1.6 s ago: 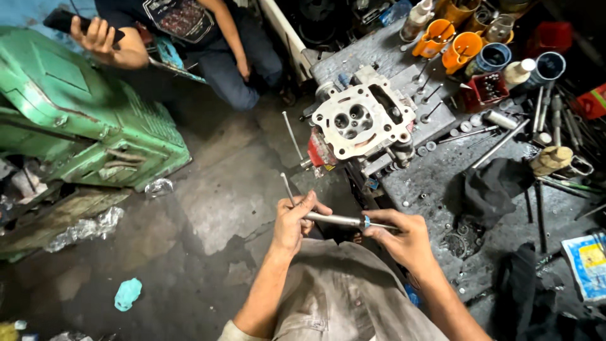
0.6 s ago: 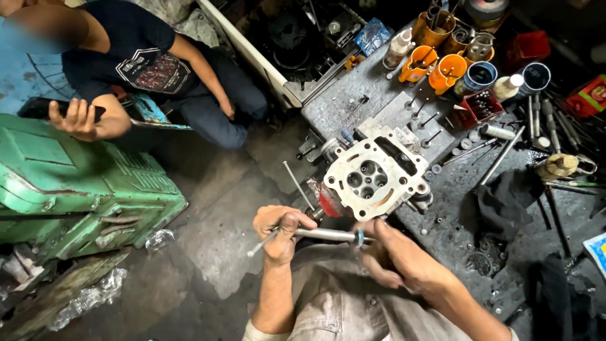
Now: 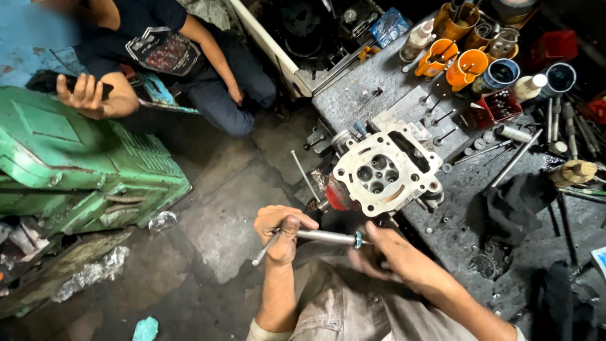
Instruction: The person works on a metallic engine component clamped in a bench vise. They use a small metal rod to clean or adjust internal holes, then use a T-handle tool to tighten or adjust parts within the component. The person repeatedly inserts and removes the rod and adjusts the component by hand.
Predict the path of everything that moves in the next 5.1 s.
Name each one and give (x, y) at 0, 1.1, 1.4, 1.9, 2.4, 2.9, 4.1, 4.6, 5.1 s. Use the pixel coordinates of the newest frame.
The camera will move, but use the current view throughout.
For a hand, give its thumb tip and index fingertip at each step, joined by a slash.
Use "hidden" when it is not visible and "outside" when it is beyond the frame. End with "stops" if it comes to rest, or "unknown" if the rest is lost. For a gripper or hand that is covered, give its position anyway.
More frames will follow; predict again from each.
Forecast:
metal T-handle cutter tool: (327, 237) (406, 200) (474, 202) (421, 192) (416, 175) (412, 183) (394, 166) (413, 168) (402, 159)
left hand: (295, 218)/(311, 221) (390, 260)/(400, 222) (356, 224)/(363, 214) (346, 164)/(342, 138) (357, 168)/(362, 141) (356, 173)/(370, 146) (345, 218)/(342, 203) (405, 128)/(405, 98) (397, 133)/(388, 151)
right hand: (369, 221)/(369, 263) (398, 253)/(401, 182) (461, 213)/(456, 181) (417, 202)/(405, 176) (431, 186)/(414, 172) (402, 203)/(399, 185) (404, 181)/(373, 164) (401, 187)/(396, 180) (491, 147)/(495, 107)

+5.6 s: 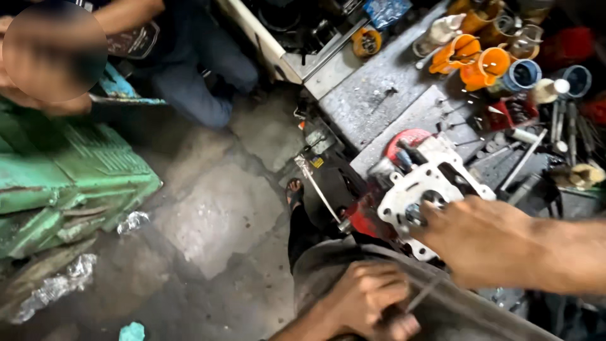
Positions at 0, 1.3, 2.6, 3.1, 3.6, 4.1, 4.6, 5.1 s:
metal T-handle cutter tool: (445, 232) (437, 232) (436, 235) (466, 252) (525, 248) (582, 244) (524, 228) (481, 242)
left hand: (419, 317)/(395, 294) (394, 316)/(369, 246) (397, 299)/(393, 262) (547, 273)/(533, 255) (449, 109)/(461, 91) (281, 194)/(281, 192) (304, 241)/(304, 236) (326, 229)/(326, 223)
right hand: (467, 259)/(412, 225) (464, 261)/(421, 230) (464, 271)/(422, 234) (482, 225)/(448, 224) outside/(579, 284) (564, 247)/(589, 239) (512, 238)/(526, 229) (489, 261)/(479, 231)

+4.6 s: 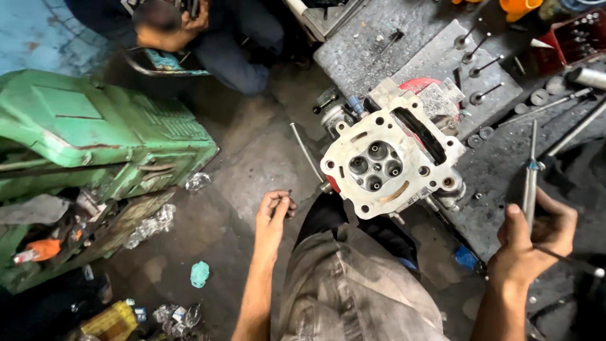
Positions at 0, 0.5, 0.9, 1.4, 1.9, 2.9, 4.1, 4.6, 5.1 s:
metal T-handle cutter tool: (529, 197) (433, 203) (407, 183) (379, 173) (418, 198) (381, 197) (367, 176) (434, 205) (366, 150)
left hand: (287, 200)/(289, 196) (305, 190)/(308, 184) (300, 192)/(285, 174) (344, 250)/(344, 247) (494, 148)/(533, 146) (286, 231)/(297, 172) (276, 223)/(284, 155) (549, 161)/(559, 157) (327, 205)/(325, 204)
right hand: (510, 207)/(533, 199) (443, 225)/(429, 190) (426, 206)/(401, 166) (403, 194)/(368, 167) (413, 195)/(414, 185) (435, 257)/(430, 208) (419, 231)/(423, 210) (418, 188)/(408, 179) (387, 191)/(388, 150)

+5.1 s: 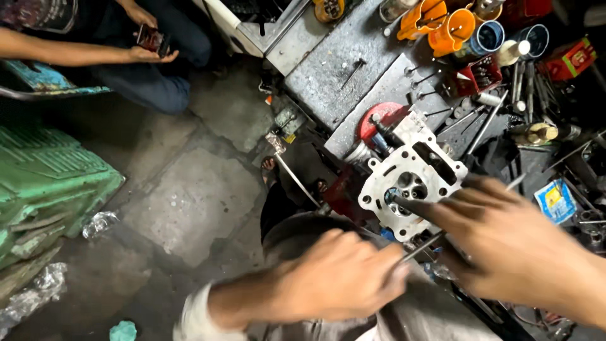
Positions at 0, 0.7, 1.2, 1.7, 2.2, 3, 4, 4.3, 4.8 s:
metal T-handle cutter tool: (434, 214) (458, 238) (550, 274) (468, 199) (442, 155) stops
black wiping rag: hidden hidden (529, 262) (529, 262) (529, 262) (576, 296) (490, 236) (408, 202) (534, 225)
left hand: (404, 273)/(386, 265) (553, 212)/(526, 191) (529, 105)/(537, 96) (272, 130)/(272, 125) (262, 171)/(258, 165) (285, 124)/(281, 117) (292, 107)/(292, 102) (297, 104)/(297, 99) (298, 102)/(297, 95)
right hand: (450, 247)/(438, 205) (462, 231)/(442, 241) (548, 258)/(510, 236) (453, 205)/(451, 195) (459, 194)/(467, 184) outside (468, 240)/(472, 224) (379, 250)/(397, 211) (496, 256)/(505, 233)

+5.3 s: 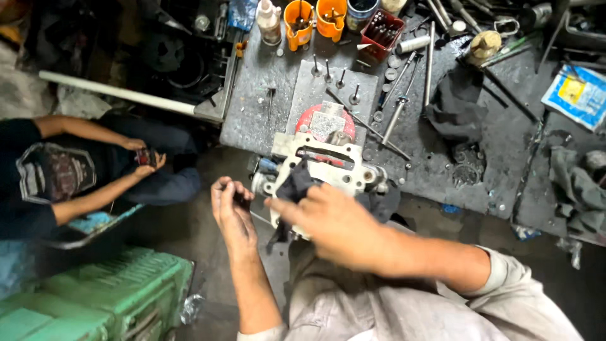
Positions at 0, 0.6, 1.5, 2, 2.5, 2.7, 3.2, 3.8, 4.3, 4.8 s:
black wiping rag: (308, 194) (471, 160) (471, 160) (471, 160) (471, 160) (471, 160) (471, 160) (471, 160) (471, 160) (451, 169)
thin-stemmed metal engine valve: (356, 94) (356, 94) (482, 158) (477, 166) (472, 168) (476, 168) (480, 166) (455, 174) (322, 235) (424, 201)
left hand: (231, 186)/(230, 181) (257, 189)/(272, 177) (265, 201)/(281, 184) (262, 200)/(284, 182) (264, 199)/(283, 180) (264, 199)/(284, 181) (264, 199)/(285, 180) (302, 202)/(277, 194) (339, 236)/(330, 239) (429, 236)/(428, 226)
right hand: (321, 233)/(280, 202) (362, 101)/(371, 78) (490, 166)/(493, 161) (480, 169)/(486, 166) (476, 172)/(484, 167) (477, 173)/(486, 168) (490, 174)/(473, 142) (457, 159)/(457, 139) (455, 159)/(460, 141) (487, 163)/(489, 163)

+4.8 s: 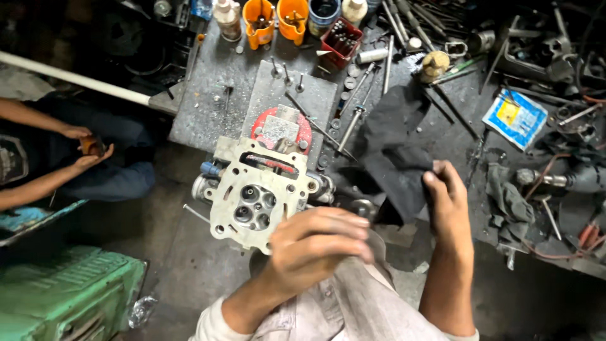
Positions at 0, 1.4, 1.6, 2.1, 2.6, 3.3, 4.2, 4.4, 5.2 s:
black wiping rag: (396, 180) (383, 157) (380, 160) (368, 206) (373, 206) (411, 148) stops
thin-stemmed metal engine valve: (358, 216) (411, 244) (410, 211) hidden hidden hidden (267, 198) (264, 204) (261, 235)
left hand: (361, 251)/(357, 242) (402, 295)/(421, 294) (399, 300)/(403, 299) (376, 248)/(388, 244) (372, 262)/(384, 244) (313, 272)/(315, 250) (224, 210)/(224, 182) (238, 198)/(241, 173) (234, 196)/(247, 182)
right hand: (429, 175)/(431, 175) (412, 167)/(432, 139) (409, 185)/(408, 146) (399, 207)/(373, 193) (390, 252)/(386, 243) (421, 207)/(421, 176) (272, 202)/(279, 199) (269, 206)/(272, 208) (274, 245)/(262, 239)

